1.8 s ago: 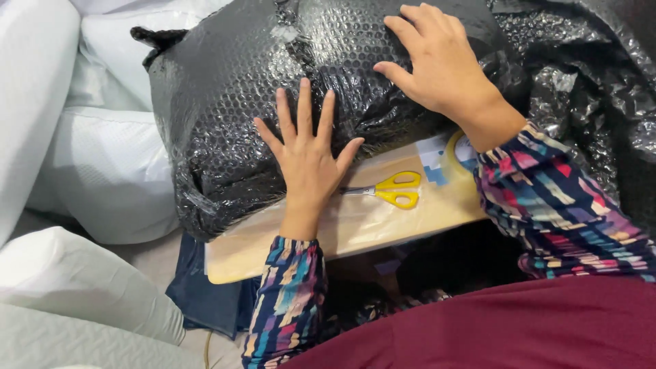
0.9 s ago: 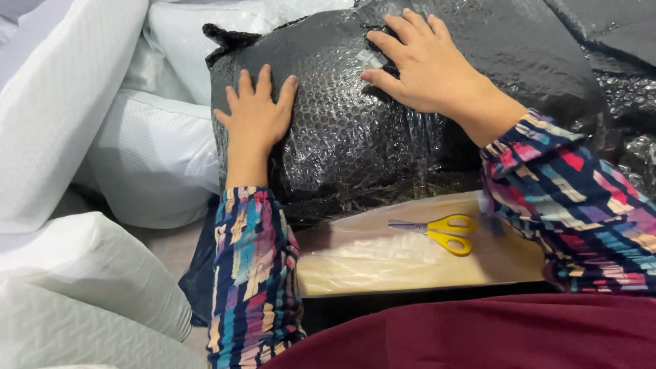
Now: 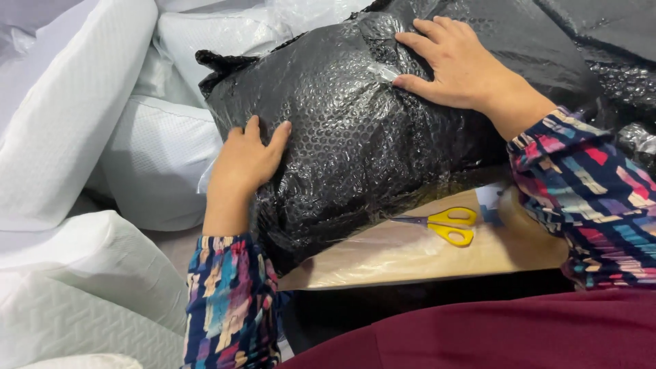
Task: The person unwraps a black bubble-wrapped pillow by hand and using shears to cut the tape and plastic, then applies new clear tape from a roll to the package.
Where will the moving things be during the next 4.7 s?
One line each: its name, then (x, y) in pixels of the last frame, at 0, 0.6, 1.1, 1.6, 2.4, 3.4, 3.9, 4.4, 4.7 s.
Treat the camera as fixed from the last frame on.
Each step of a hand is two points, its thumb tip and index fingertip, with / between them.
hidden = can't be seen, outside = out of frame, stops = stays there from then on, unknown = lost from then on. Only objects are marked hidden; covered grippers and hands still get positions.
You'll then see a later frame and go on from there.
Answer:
black bubble-wrapped pillow: (384, 113) (398, 97) (428, 88) (419, 90) (373, 132) (339, 91) (260, 63) (310, 107) (337, 114)
left hand: (287, 120)/(253, 116) outside (363, 2)/(336, 29) (354, 11)/(329, 35) (279, 33)/(265, 45) (212, 66)/(243, 87) (279, 137)/(251, 131) (369, 199)/(353, 160) (286, 177)/(267, 158)
right hand: (399, 81)/(399, 34) (401, 181)/(373, 102) (431, 193)/(380, 127) (432, 151)/(391, 135) (450, 119)/(469, 51) outside unknown

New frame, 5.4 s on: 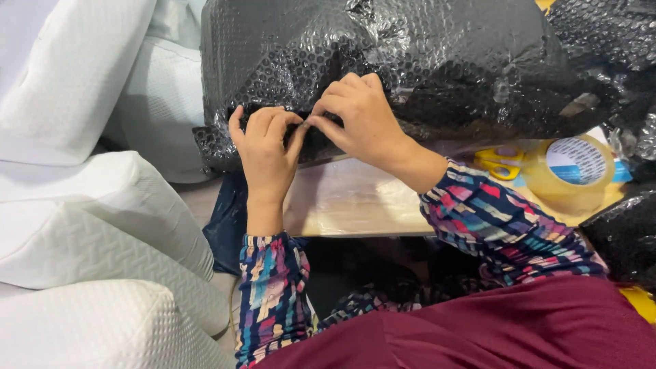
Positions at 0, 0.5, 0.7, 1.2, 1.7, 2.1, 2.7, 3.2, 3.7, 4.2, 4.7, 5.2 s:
black bubble-wrapped pillow: (379, 67) (381, 70) (382, 70) (384, 70) (392, 67) (396, 61) (399, 50) (404, 55) (401, 53) (418, 50) (418, 53) (424, 50)
roll of clear tape: (569, 171) (569, 171) (569, 171) (569, 171) (569, 171) (569, 171) (581, 158) (617, 141) stops
small piece of clear tape: hidden hidden hidden hidden hidden hidden hidden hidden (583, 152) (584, 137) (583, 115) (570, 125)
left hand: (304, 121)/(297, 121) (300, 114)/(298, 115) (296, 116)/(292, 106) (291, 114)/(292, 112) (359, 110)/(363, 105) (455, 109)/(452, 75) (419, 109)/(414, 86) (517, 115)/(528, 99) (526, 101)/(522, 106) (544, 131)/(543, 115) (538, 145)/(541, 128) (544, 156)/(544, 140)
right hand: (311, 118)/(315, 115) (311, 109)/(318, 111) (314, 100)/(318, 106) (359, 119)/(358, 100) (548, 104)/(564, 79) (564, 123)/(583, 91) (613, 149)/(615, 130) (550, 131)/(577, 104) (566, 162)/(562, 164) (547, 145)/(624, 99) (553, 160)/(609, 116) (533, 162)/(585, 126)

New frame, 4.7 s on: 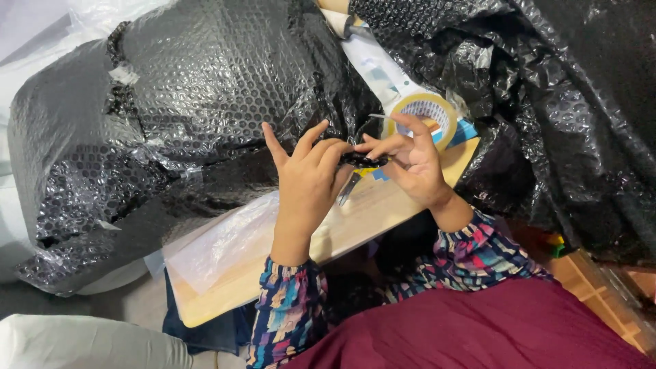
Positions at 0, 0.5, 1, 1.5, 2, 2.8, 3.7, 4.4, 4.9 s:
black bubble-wrapped pillow: (190, 133) (192, 129) (193, 130) (187, 135) (183, 135) (183, 135) (174, 140) (178, 136) (172, 137)
left hand: (355, 159)/(348, 146) (359, 172)/(349, 160) (349, 169)/(343, 176) (349, 168)/(346, 142) (352, 159)/(342, 155) (342, 134)/(329, 132) (320, 127)/(329, 130) (358, 148)/(362, 126) (354, 146)/(362, 131)
right hand: (379, 164)/(399, 111) (368, 169)/(390, 123) (364, 177)/(391, 133) (371, 164)/(381, 132) (370, 157)/(398, 121) (374, 120)/(390, 97) (358, 109)/(371, 82) (362, 95)/(381, 70) (360, 111)/(378, 80)

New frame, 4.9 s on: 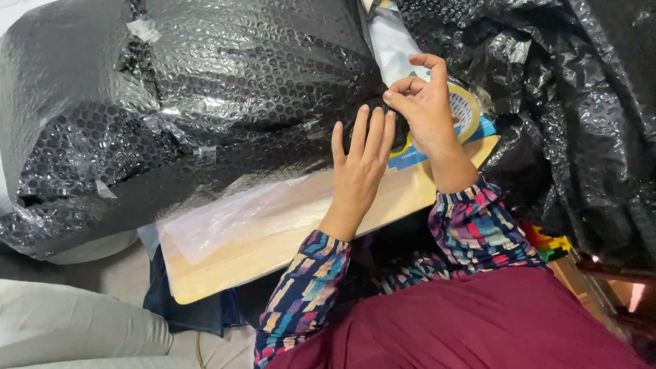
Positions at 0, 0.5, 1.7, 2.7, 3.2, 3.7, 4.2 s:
roll of clear tape: (454, 115) (441, 121) (451, 117) stops
small piece of clear tape: hidden (426, 76) (381, 95) (379, 104) stops
right hand: (386, 94)/(410, 64) (424, 81)/(424, 76) (380, 100)/(380, 81) (382, 94)/(394, 53) (381, 87)/(394, 46) stops

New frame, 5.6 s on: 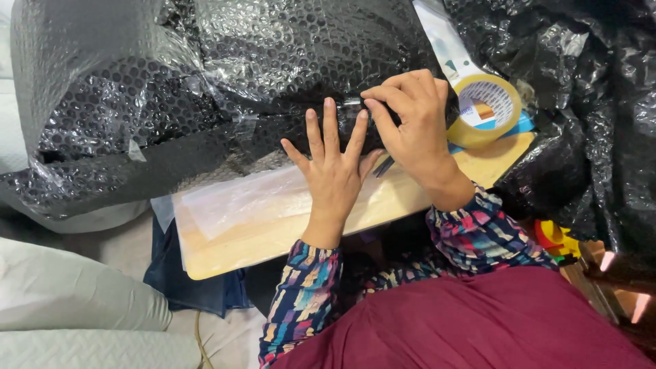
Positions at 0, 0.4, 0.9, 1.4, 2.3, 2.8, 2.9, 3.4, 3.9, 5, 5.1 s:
small piece of clear tape: (353, 106) (349, 109) (350, 108) (357, 103) (353, 112) (355, 111) (355, 112) (357, 110) (357, 106) (391, 108) (395, 109)
left hand: (389, 150)/(363, 109) (386, 150)/(362, 108) (383, 149)/(362, 111) (385, 150)/(370, 121) (379, 149)/(368, 120) (379, 147)/(368, 120) (380, 148)/(367, 122) (379, 148)/(369, 120) (379, 148)/(369, 119) (375, 145)/(368, 119) (362, 132)/(357, 111)
right hand: (370, 97)/(363, 97) (356, 100)/(359, 104) (362, 93)/(359, 104) (359, 96)/(361, 99) (354, 114)/(355, 112) (357, 114)/(356, 111) (354, 121)/(356, 113) (360, 114)/(360, 111) (363, 108)/(363, 108) (405, 105)/(397, 101) (411, 104)/(401, 100)

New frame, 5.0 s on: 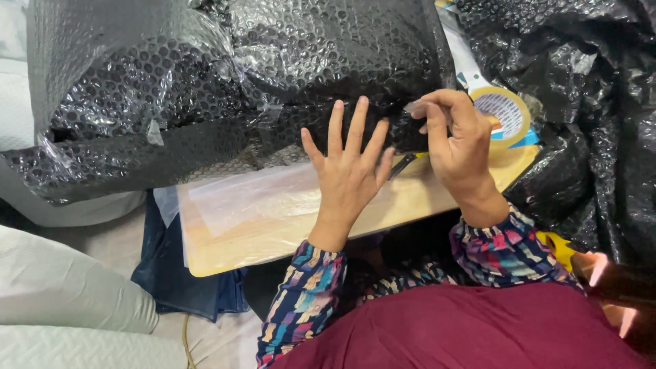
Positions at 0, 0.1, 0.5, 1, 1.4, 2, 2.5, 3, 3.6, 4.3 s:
black bubble-wrapped pillow: (242, 74) (244, 73) (253, 66) (252, 66) (251, 64) (249, 66) (244, 68) (237, 70) stops
small piece of clear tape: (414, 108) (418, 109) (423, 113) (425, 112) (400, 142) (392, 126) (393, 86) (385, 83) (372, 85) (372, 92)
left hand: (393, 145)/(388, 119) (381, 131)/(378, 111) (375, 106)/(367, 89) (376, 93)/(362, 93) (371, 88)/(356, 88) (357, 98)/(353, 92) (348, 88)/(354, 88) (353, 89)/(359, 94) stops
right hand: (430, 105)/(421, 101) (436, 104)/(424, 100) (440, 107)/(431, 99) (440, 108)/(436, 96) (401, 136)/(396, 119) (405, 121)/(399, 104) (405, 84)/(404, 85) (398, 79)/(398, 76) (387, 89)/(383, 101) (366, 118)/(374, 100)

